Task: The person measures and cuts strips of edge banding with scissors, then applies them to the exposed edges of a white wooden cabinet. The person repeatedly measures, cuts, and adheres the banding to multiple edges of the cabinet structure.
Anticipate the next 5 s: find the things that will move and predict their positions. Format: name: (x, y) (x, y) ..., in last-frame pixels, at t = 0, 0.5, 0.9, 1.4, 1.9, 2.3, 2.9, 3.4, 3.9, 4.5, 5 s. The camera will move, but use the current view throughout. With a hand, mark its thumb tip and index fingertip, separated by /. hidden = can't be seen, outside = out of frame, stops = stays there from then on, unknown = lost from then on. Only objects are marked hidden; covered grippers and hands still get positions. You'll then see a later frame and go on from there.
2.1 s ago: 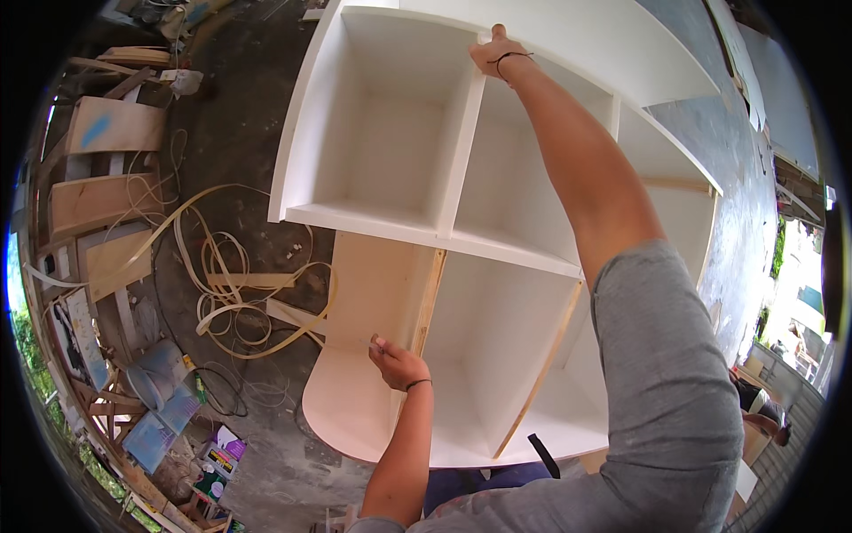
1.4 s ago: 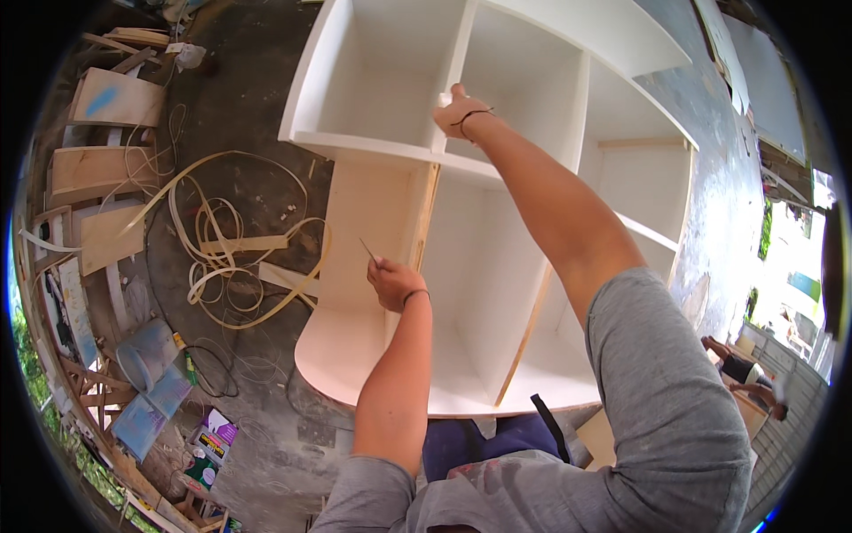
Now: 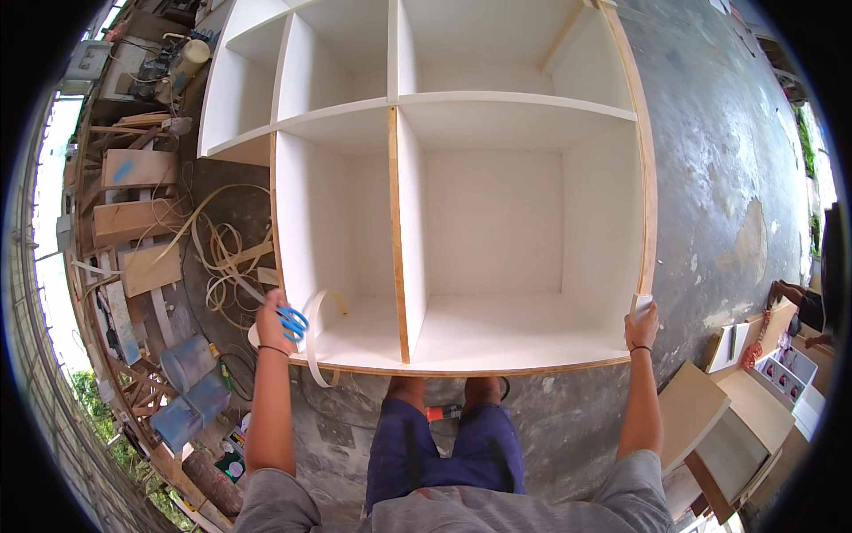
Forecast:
blue-handled scissors: (277, 310) (368, 361) (391, 370) (391, 372) (489, 358) (486, 375) (461, 358) (417, 306) (426, 327) (421, 344) (482, 325)
white edge banding strip: (311, 333) (311, 333) (311, 333) (311, 333) (311, 333) (311, 333) (346, 331) (411, 403) (444, 428) (391, 342) (362, 337)
left hand: (273, 292)/(280, 297) (359, 339)/(370, 343) (392, 357)/(404, 362) (386, 358)/(401, 360) (484, 349)/(496, 341) (426, 340)/(416, 327) (362, 356)/(352, 347) (423, 432)/(433, 430) (469, 466)/(480, 449) (386, 320)/(403, 315) (335, 254)/(342, 254)
right hand: (629, 317)/(653, 301) (627, 314)/(656, 296) (635, 307)/(651, 296) (639, 306)/(656, 296) (478, 392)/(486, 362) (476, 394)/(480, 378) (444, 376)/(454, 370) (397, 331)/(404, 303) (406, 349)/(413, 321) (399, 356)/(408, 329) (452, 347)/(470, 313)

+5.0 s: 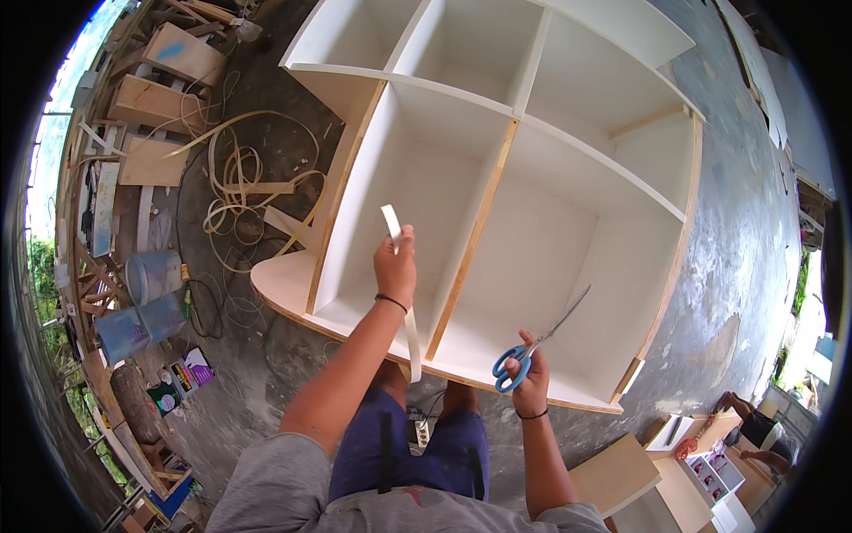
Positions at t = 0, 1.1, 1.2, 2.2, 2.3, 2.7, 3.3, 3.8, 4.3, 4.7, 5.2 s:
blue-handled scissors: (532, 346) (611, 201) (612, 190) (574, 110) (574, 110) (574, 110) (569, 110) (587, 144) (570, 138) (564, 132) (560, 129)
white edge banding strip: (410, 324) (473, 158) (473, 156) (502, 105) (503, 106) (507, 97) (458, 168) (473, 138) (475, 137) (475, 135) (449, 163)
left hand: (410, 231)/(414, 233) (471, 158)/(471, 170) (471, 158)/(471, 170) (514, 119)/(498, 122) (518, 120)/(499, 123) (519, 122)/(501, 122) (510, 108)/(500, 114) (509, 103)/(504, 108) (509, 103)/(505, 108) (511, 98)/(507, 107) (501, 88)/(497, 101)
right hand: (505, 359)/(518, 332) (592, 226)/(602, 196) (592, 212)/(604, 182) (564, 123)/(579, 113) (563, 123)/(579, 113) (563, 122)/(578, 112) (559, 124)/(574, 111) (594, 146)/(583, 151) (577, 147)/(568, 149) (571, 137)/(564, 145) (570, 136)/(564, 144)

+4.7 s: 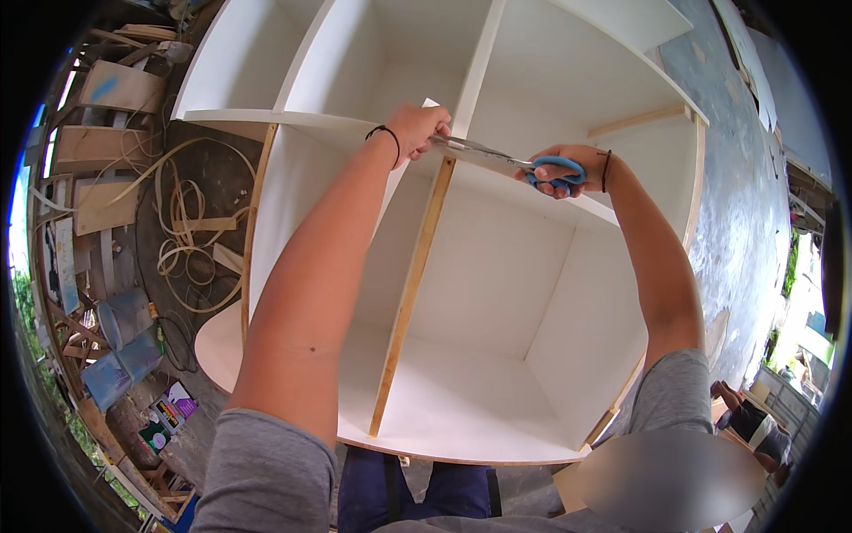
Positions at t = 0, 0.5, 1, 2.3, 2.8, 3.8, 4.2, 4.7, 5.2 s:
blue-handled scissors: (522, 164) (516, 161) (519, 165) (512, 160) (522, 158) (519, 163) (577, 128) (583, 129) (623, 190)
white edge banding strip: (391, 187) (359, 232) (359, 128) (565, 261) (558, 287) (546, 310) (404, 332) (397, 394) (371, 438)
left hand: (446, 120)/(440, 134) (430, 107)/(426, 126) (394, 131)/(352, 122) (567, 150)/(558, 187) (560, 136)/(569, 182) (559, 151)/(561, 189) (437, 198)/(435, 219) (406, 328)/(415, 325) (380, 400)/(393, 383)
right hand: (531, 176)/(523, 180) (529, 174)/(523, 179) (527, 184)/(525, 186) (521, 179)/(520, 180) (529, 174)/(530, 177) (529, 177)/(523, 172) (550, 138)/(574, 131) (555, 137)/(582, 131) (584, 180)/(607, 180)

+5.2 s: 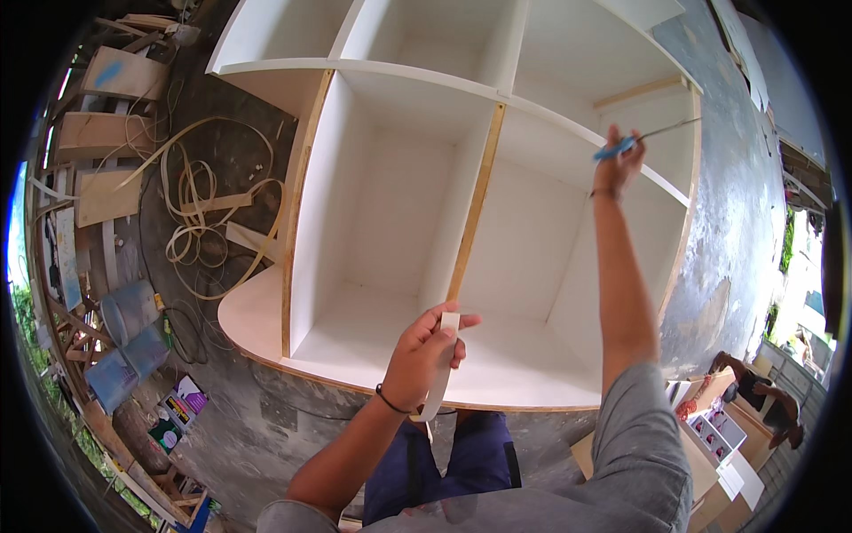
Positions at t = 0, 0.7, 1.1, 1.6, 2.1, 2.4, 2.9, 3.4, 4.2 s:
blue-handled scissors: (636, 139) (427, 427) (429, 409) (440, 423) (448, 417) (450, 414) stops
white edge banding strip: (441, 373) (432, 336) (440, 314) (444, 308) (454, 297) stops
left hand: (451, 327)/(460, 310) (470, 153)/(470, 151) (481, 142)/(483, 146) (485, 114)/(471, 106) stops
right hand: (604, 130)/(621, 132) (414, 442)/(409, 425) (411, 419)/(411, 409) (423, 434)/(422, 423) (430, 433)/(426, 418) (429, 432)/(425, 413) (431, 433)/(428, 414) (433, 437)/(430, 417) (435, 439)/(429, 420)

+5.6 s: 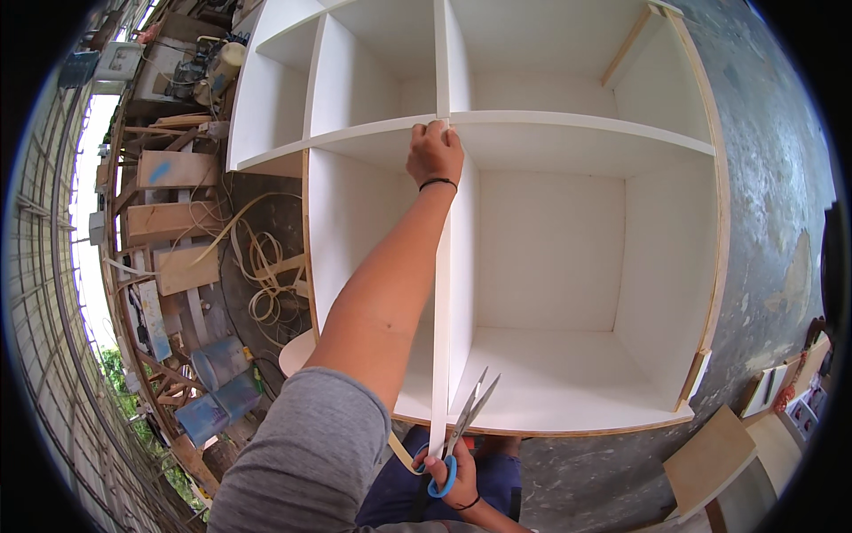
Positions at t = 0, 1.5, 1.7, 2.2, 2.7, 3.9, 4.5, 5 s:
blue-handled scissors: (455, 434) (447, 435) (448, 436) (451, 434) (450, 437) (450, 445) (446, 459) (526, 486)
white edge banding strip: (442, 320) (437, 321) (438, 322) (437, 326) (440, 332) (445, 326) (441, 403) (474, 503)
left hand: (451, 133)/(442, 126) (450, 187)/(433, 172) (450, 186)/(432, 173) (450, 203)/(430, 183) (450, 247)/(432, 228) (444, 339)/(448, 345) (444, 386)/(446, 394) (452, 521)/(455, 518)
right hand: (428, 458)/(435, 438) (418, 455)/(426, 440) (419, 455)/(427, 441) (421, 449)/(434, 434) (424, 450)/(435, 439) (423, 454)/(435, 441) (417, 473)/(427, 458) (515, 494)/(507, 472)

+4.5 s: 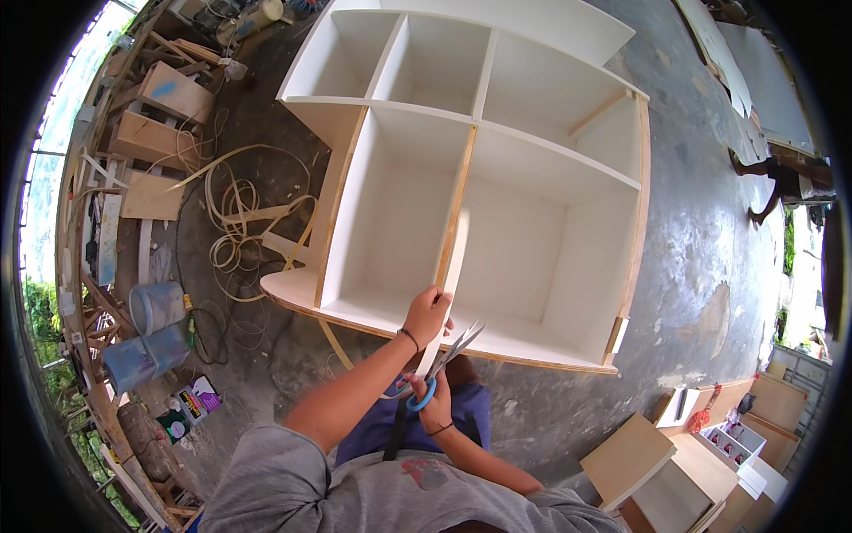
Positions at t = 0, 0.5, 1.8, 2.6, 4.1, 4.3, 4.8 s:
blue-handled scissors: (439, 364) (515, 372) (498, 513) (509, 530) (437, 522) (406, 470) (373, 386)
white edge banding strip: (443, 309) (471, 394) (486, 522) (457, 531) (398, 483) (402, 425) (408, 418)
left hand: (449, 293)/(447, 303) (451, 418)/(450, 419) (486, 531)/(503, 517) outside/(495, 521) (405, 497)/(426, 504) (370, 433)/(396, 443) (339, 357)/(359, 360)
right hand: (414, 375)/(419, 367) (509, 376)/(497, 365) (475, 524)/(489, 513) outside/(486, 524) outside/(446, 505) (474, 479)/(472, 450) (428, 440)/(426, 446)

